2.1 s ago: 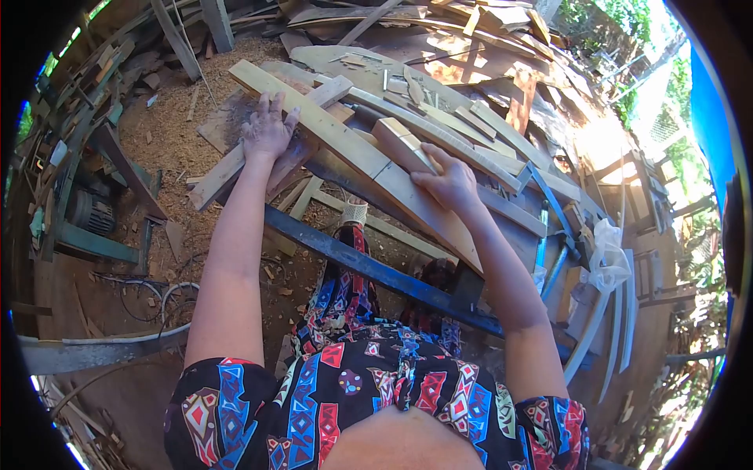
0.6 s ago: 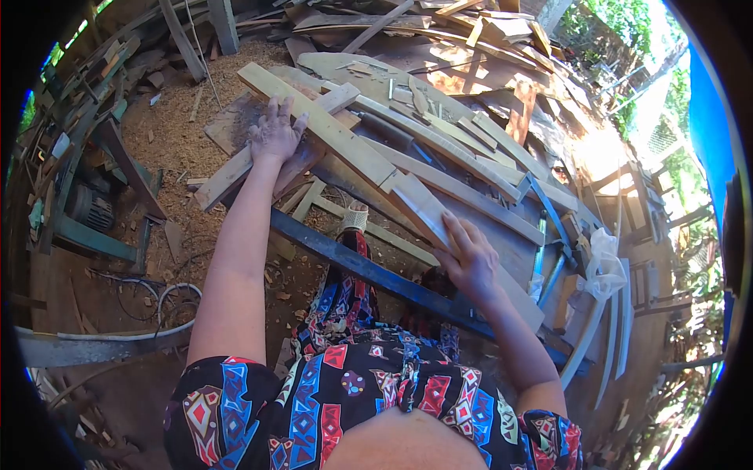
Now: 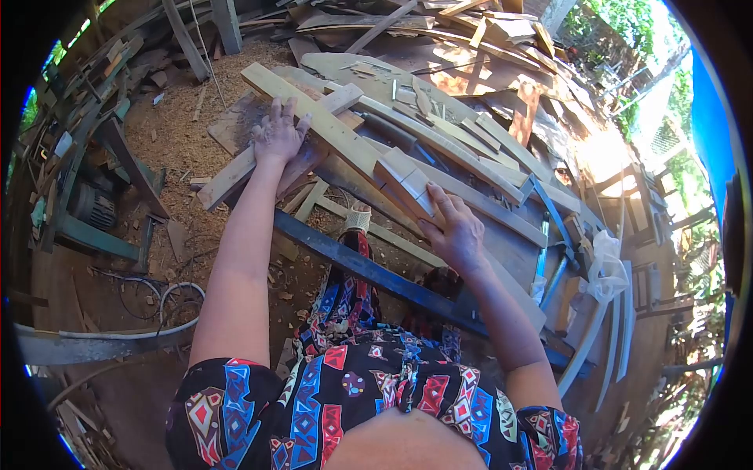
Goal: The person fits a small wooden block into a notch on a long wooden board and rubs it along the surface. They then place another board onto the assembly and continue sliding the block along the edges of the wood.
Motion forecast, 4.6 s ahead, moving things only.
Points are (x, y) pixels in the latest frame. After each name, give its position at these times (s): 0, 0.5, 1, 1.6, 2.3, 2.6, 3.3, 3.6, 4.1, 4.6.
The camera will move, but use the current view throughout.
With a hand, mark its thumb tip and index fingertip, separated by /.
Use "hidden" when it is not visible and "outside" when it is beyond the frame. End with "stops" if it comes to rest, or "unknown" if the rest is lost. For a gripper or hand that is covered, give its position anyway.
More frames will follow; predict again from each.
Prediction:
small wooden block with cut lines: (411, 190) (413, 191) (414, 191) (414, 190) (413, 191) (413, 190) (442, 178) (438, 177) (427, 164) (432, 162)

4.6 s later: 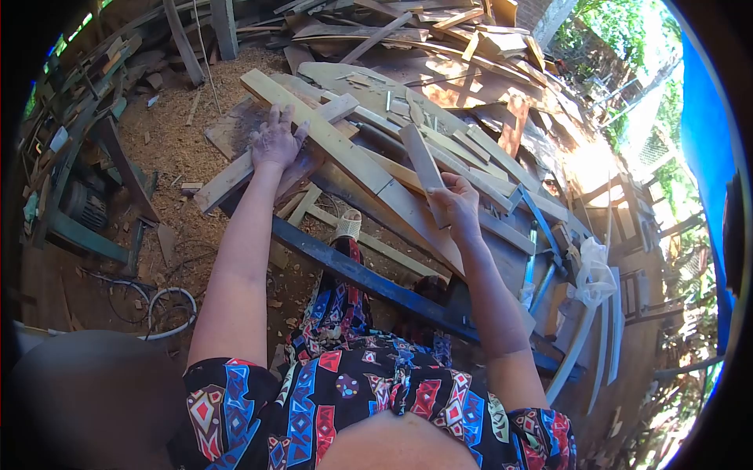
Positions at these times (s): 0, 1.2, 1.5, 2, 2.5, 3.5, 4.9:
small wooden block with cut lines: (425, 172) (407, 176) (398, 177) (411, 198) (385, 180) (428, 226) (306, 120)
left hand: (305, 125)/(289, 106) (308, 125)/(281, 105) (308, 125)/(283, 104) (304, 125)/(283, 105) (296, 122)/(278, 106) (289, 120)/(275, 106) (281, 122)/(265, 106)
right hand: (431, 189)/(439, 176) (415, 205)/(433, 177) (410, 209)/(426, 174) (420, 224)/(434, 190) (398, 210)/(410, 176) (441, 257)/(453, 224) (315, 143)/(316, 114)

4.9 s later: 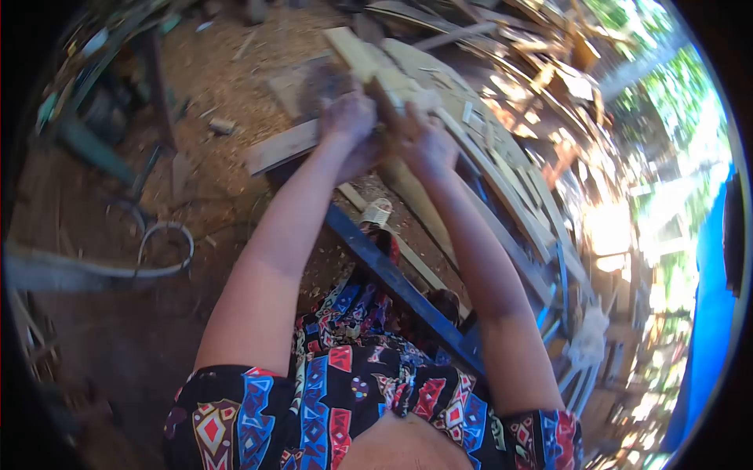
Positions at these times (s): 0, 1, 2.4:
small wooden block with cut lines: (398, 108) (477, 200) (477, 226)
left hand: (367, 99)/(352, 74) (382, 109)/(369, 80) (301, 317)/(295, 306)
right hand: (401, 137)/(412, 107) (478, 234)/(488, 204) (467, 349)/(478, 336)

